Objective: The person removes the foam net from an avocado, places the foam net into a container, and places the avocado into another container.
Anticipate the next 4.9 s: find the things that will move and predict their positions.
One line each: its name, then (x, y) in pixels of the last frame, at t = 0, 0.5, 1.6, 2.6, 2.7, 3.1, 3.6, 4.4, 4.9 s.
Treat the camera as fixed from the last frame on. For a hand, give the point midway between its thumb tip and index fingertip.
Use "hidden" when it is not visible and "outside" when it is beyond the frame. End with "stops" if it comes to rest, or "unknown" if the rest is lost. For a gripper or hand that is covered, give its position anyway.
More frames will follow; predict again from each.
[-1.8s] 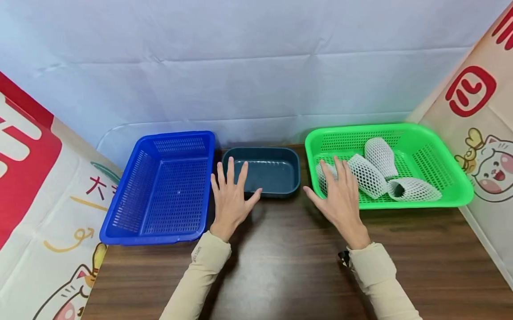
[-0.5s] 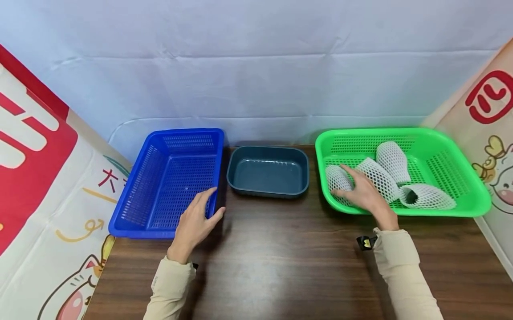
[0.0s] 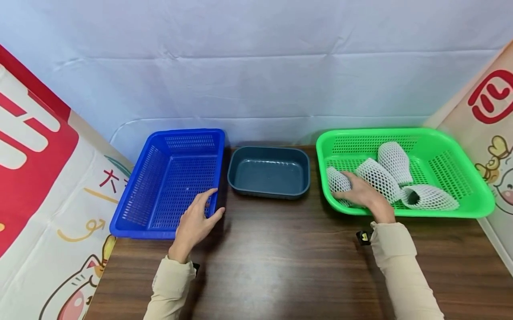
white foam net: (338, 184) (342, 179) (297, 219) (283, 243) (285, 244) (289, 246) (290, 247) (290, 250) (291, 227)
dark green avocado: (340, 186) (344, 180) (300, 222) (285, 245) (286, 246) (288, 246) (285, 248) (276, 248) (255, 222)
left hand: (227, 199) (227, 199) (227, 198) (232, 203) (241, 210) (268, 231) (277, 241) (282, 246) (261, 222)
right hand: (342, 181) (348, 176) (305, 221) (293, 245) (294, 248) (297, 249) (299, 250) (298, 247) (304, 223)

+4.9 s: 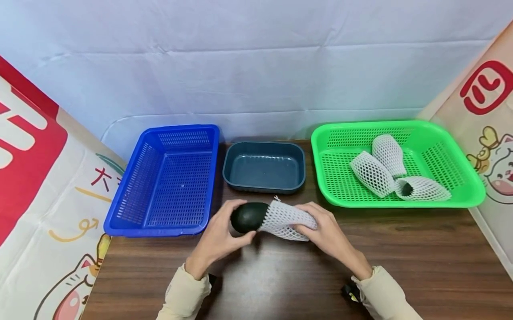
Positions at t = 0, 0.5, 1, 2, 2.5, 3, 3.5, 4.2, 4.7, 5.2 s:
white foam net: (287, 221) (288, 185) (291, 165) (292, 159) (290, 164) (287, 164) (282, 169) stops
dark green avocado: (250, 217) (206, 195) (193, 193) (198, 200) (198, 201) (198, 203) (198, 203) (198, 204) (203, 206) (203, 206)
left hand: (257, 217) (212, 196) (199, 194) (203, 199) (203, 200) (203, 201) (203, 196) (211, 196) (224, 198) (223, 199)
right hand: (299, 217) (306, 182) (305, 164) (289, 168) (289, 173) (292, 175) (291, 177) (307, 177) (325, 176) (349, 170)

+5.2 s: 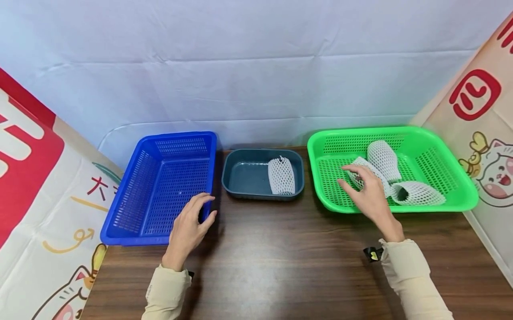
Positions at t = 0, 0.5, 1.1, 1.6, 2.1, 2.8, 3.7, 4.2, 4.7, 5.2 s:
white foam net: (370, 176) (370, 176) (365, 176) (363, 178) (362, 177) (361, 176) (355, 173) (331, 190) (298, 220) (285, 240)
dark green avocado: (371, 178) (371, 178) (366, 178) (365, 179) (364, 178) (363, 177) (357, 177) (334, 193) (301, 222) (288, 242)
left hand: (221, 205) (221, 206) (222, 206) (221, 206) (221, 206) (221, 206) (223, 212) (235, 216) (245, 220) (258, 230)
right hand: (346, 175) (365, 170) (370, 169) (370, 175) (370, 177) (368, 176) (359, 175) (336, 192) (303, 222) (291, 241)

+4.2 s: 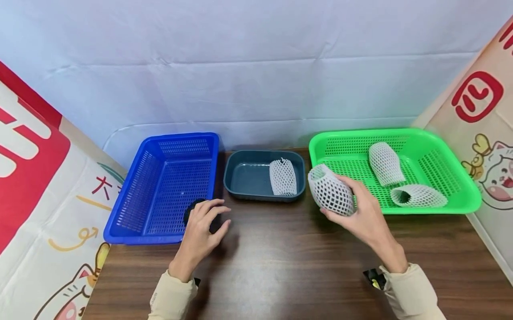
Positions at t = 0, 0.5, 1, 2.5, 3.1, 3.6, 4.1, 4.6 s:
white foam net: (331, 190) (298, 220) (286, 240) (288, 251) (287, 251) (293, 245) (295, 229) (293, 216)
dark green avocado: (334, 194) (302, 222) (289, 242) (284, 251) (278, 250) (271, 244) (250, 228) (209, 211)
left hand: (236, 216) (246, 220) (259, 230) (280, 252) (280, 251) (278, 244) (260, 225) (212, 209)
right hand: (337, 193) (303, 222) (291, 242) (296, 250) (296, 249) (301, 241) (309, 228) (308, 209)

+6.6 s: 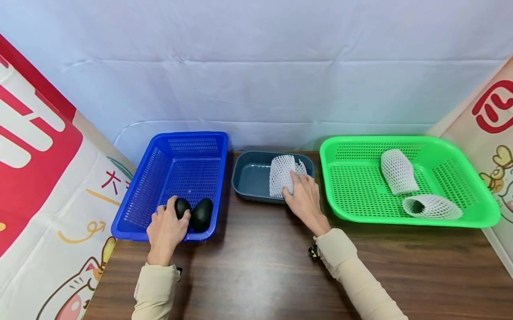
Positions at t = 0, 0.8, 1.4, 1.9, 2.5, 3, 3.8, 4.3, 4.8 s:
white foam net: (281, 176) (273, 177) stops
white foam net: (433, 207) (433, 207) (433, 207) (433, 207) (433, 207) (433, 207) (433, 207) (424, 205) (418, 206)
left hand: (187, 202) (189, 205) (188, 203) (195, 199) (226, 199) (230, 201) stops
right hand: (294, 178) (289, 178) (300, 181) (310, 183) (316, 184) (369, 174) (437, 185) (438, 200) (427, 203)

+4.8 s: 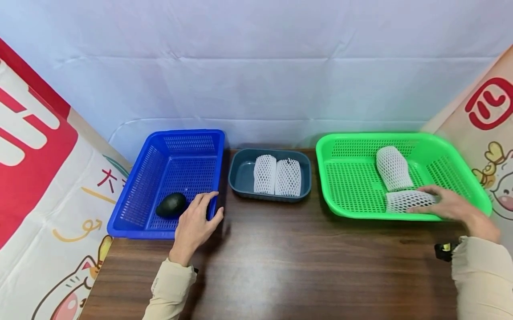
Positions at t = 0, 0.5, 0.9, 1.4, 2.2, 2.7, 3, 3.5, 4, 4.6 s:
white foam net: (411, 202) (409, 202) (409, 201) (399, 193) (331, 216) (296, 245) (294, 248) (301, 246) (303, 247) (305, 249)
dark green avocado: (416, 202) (416, 202) (416, 201) (408, 192) (339, 216) (303, 244) (301, 247) (305, 247) (304, 246) (299, 249)
left hand: (226, 201) (226, 200) (226, 200) (226, 199) (226, 199) (226, 200) (226, 200) (238, 204) (276, 234) (294, 245)
right hand: (420, 199) (418, 199) (418, 199) (407, 191) (339, 214) (303, 242) (300, 246) (307, 246) (309, 248) (311, 251)

